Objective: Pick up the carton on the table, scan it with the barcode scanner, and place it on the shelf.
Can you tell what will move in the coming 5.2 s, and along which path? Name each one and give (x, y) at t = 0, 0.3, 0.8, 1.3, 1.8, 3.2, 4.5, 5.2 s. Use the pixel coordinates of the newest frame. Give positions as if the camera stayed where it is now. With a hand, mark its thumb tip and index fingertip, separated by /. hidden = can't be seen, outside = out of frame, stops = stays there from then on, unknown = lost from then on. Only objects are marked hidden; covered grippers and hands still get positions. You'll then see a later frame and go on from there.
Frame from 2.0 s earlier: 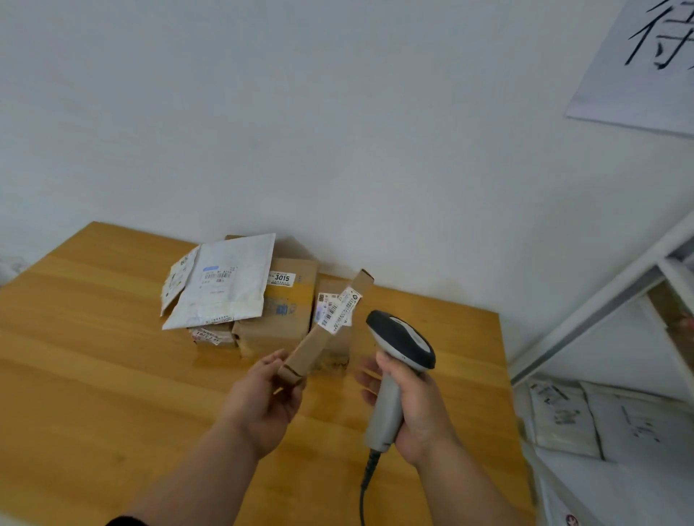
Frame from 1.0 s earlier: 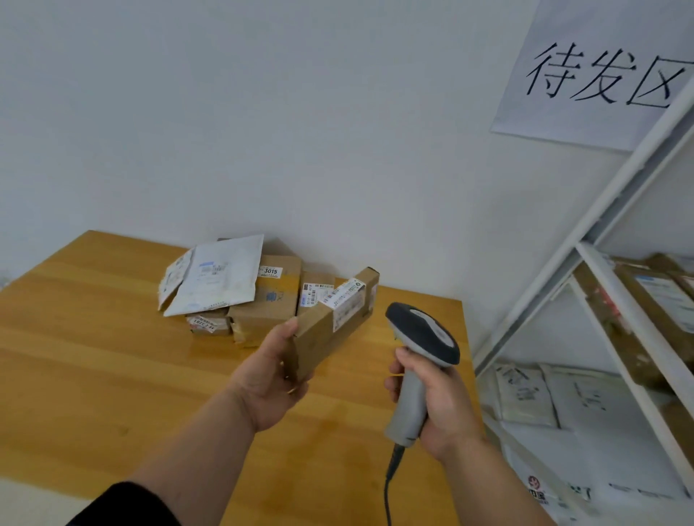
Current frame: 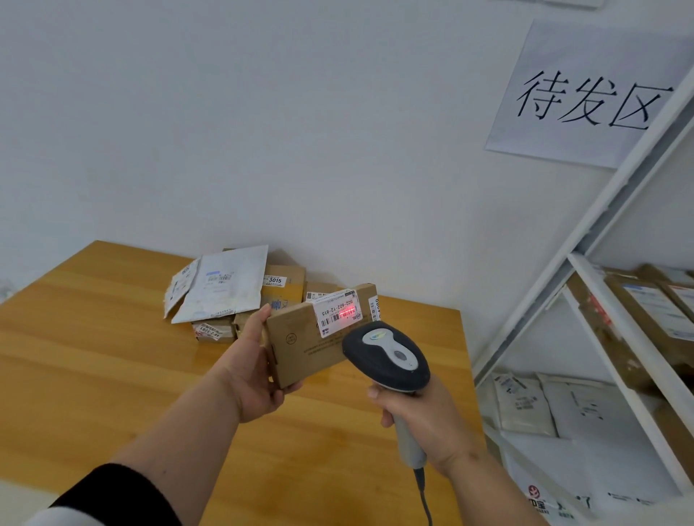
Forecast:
gray and black barcode scanner: (394, 376) (400, 379) (418, 379) (455, 396) (505, 523) outside outside outside
flat brown carton: (322, 334) (328, 334) (343, 338) (368, 356) (447, 465) outside outside outside
left hand: (271, 308)/(305, 345) (278, 308)/(313, 344) (292, 311)/(327, 348) (330, 344)/(352, 371) (401, 477)/(435, 483) outside outside outside
right hand: (365, 389)/(369, 383) (371, 392)/(376, 388) (392, 392)/(395, 390) (426, 403)/(426, 400) (461, 512)/(480, 488) outside outside outside

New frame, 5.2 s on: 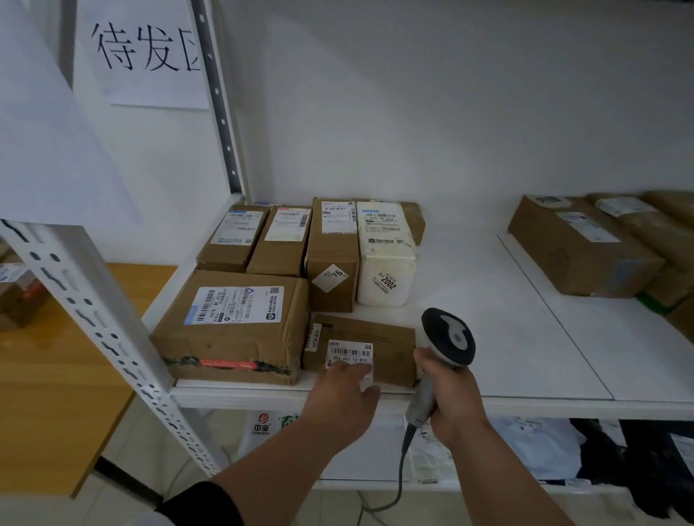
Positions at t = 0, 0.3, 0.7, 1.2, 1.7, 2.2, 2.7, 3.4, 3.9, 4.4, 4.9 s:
gray and black barcode scanner: (440, 358) (427, 354) (421, 346) (364, 395) (2, 468) outside outside outside (1, 306) outside outside
flat brown carton: (361, 349) (360, 340) (356, 332) (357, 338) stops
small narrow brown carton: (15, 291) (15, 291) (15, 291) (15, 291) (15, 291) (15, 291) (15, 291) (15, 291) (20, 313) (29, 349) (7, 320)
left hand: (375, 379)/(370, 364) (370, 389)/(367, 356) (371, 395)/(362, 352) (298, 432)/(301, 399) outside outside outside outside outside outside outside
right hand: (410, 353)/(414, 350) (400, 348)/(411, 343) (394, 342)/(401, 336) (336, 396)/(341, 388) outside outside outside outside outside outside outside

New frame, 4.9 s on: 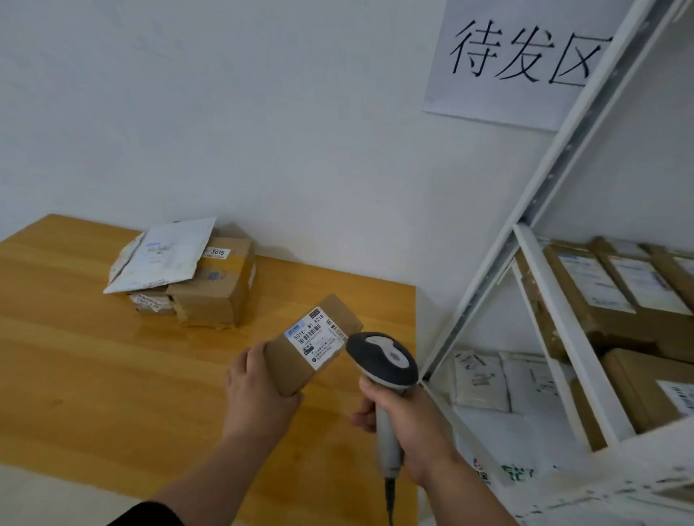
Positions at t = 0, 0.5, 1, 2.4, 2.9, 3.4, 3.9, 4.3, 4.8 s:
gray and black barcode scanner: (385, 382) (355, 387) (353, 395) (428, 434) (445, 456) (452, 515) outside outside outside
small narrow brown carton: (312, 344) (306, 339) (306, 344) (327, 347) (334, 362) (334, 405) outside outside outside
left hand: (300, 393)/(263, 340) (274, 382)/(254, 318) (273, 389)/(252, 326) (332, 416)/(268, 364) (340, 431)/(275, 378) (346, 473)/(270, 416) outside outside outside
right hand: (356, 381)/(357, 393) (331, 397)/(329, 381) (326, 409)/(324, 383) (402, 406)/(391, 425) (418, 426)/(407, 442) (412, 497)/(410, 492) outside outside outside

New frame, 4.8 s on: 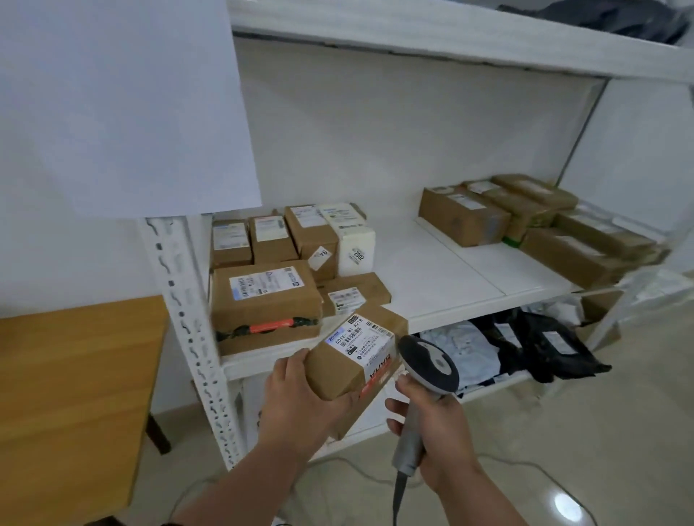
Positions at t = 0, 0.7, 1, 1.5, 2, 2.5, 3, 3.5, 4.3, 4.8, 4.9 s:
gray and black barcode scanner: (422, 390) (489, 293) (493, 264) (436, 248) (406, 232) (414, 226) (398, 267) (198, 421) outside outside outside
small narrow brown carton: (356, 358) (463, 258) (472, 235) (420, 221) (390, 211) (397, 209) (407, 218) hidden hidden hidden hidden
left hand: (356, 386)/(305, 340) (466, 286)/(418, 264) (474, 263)/(427, 251) (421, 249)/(387, 241) (402, 248)/(385, 232) (400, 254)/(378, 237) (373, 283)/(373, 270) outside/(75, 519) outside outside outside
right hand: (395, 381)/(398, 377) (469, 286)/(468, 282) (477, 260)/(476, 256) (423, 242)/(417, 245) (393, 225)/(387, 233) (402, 221)/(401, 226) (383, 271)/(383, 278) (166, 446)/(174, 457) outside outside outside

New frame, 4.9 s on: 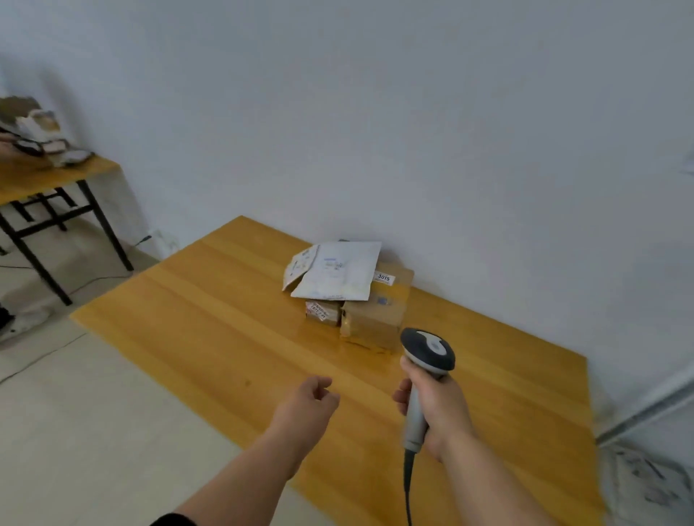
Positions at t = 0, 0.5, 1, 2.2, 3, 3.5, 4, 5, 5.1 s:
gray and black barcode scanner: (423, 375) (405, 311) (403, 317) (477, 391) (507, 449) (463, 458) (489, 467) hidden hidden
brown carton with yellow tape: (378, 306) (378, 306) (378, 306) (420, 343) (411, 364) (383, 371) (397, 378) outside outside
left hand: (333, 387)/(328, 377) (348, 310)/(341, 307) (366, 311)/(346, 303) (417, 359)/(389, 333) (425, 455)/(372, 351) (386, 466)/(342, 362) (396, 473)/(350, 369) unknown
right hand: (398, 359)/(398, 378) (387, 295)/(393, 304) (389, 304)/(398, 311) (454, 367)/(465, 376) (477, 442)/(462, 430) (426, 452)/(422, 452) (444, 444)/(447, 447) unknown

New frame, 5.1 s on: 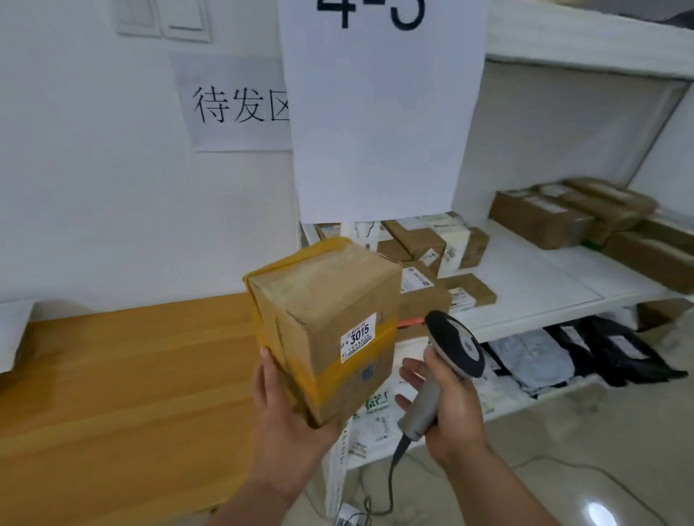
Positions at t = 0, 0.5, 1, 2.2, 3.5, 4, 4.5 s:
gray and black barcode scanner: (444, 369) (491, 367) (528, 342) (631, 285) (519, 211) (521, 208) (497, 240)
brown carton with yellow tape: (327, 329) (421, 328) (474, 298) (561, 258) (495, 210) (497, 204) (490, 213)
left hand: (357, 415)/(261, 342) (420, 396)/(354, 315) (463, 354)/(417, 278) (572, 264)/(533, 269) (516, 227)/(493, 217) (507, 231)/(494, 226) (484, 261)/(480, 262)
right hand: (420, 352)/(414, 350) (471, 345)/(465, 336) (514, 324)/(510, 315) (617, 271)/(611, 272) (510, 202)/(505, 212) (509, 204)/(511, 205) (485, 241)/(487, 244)

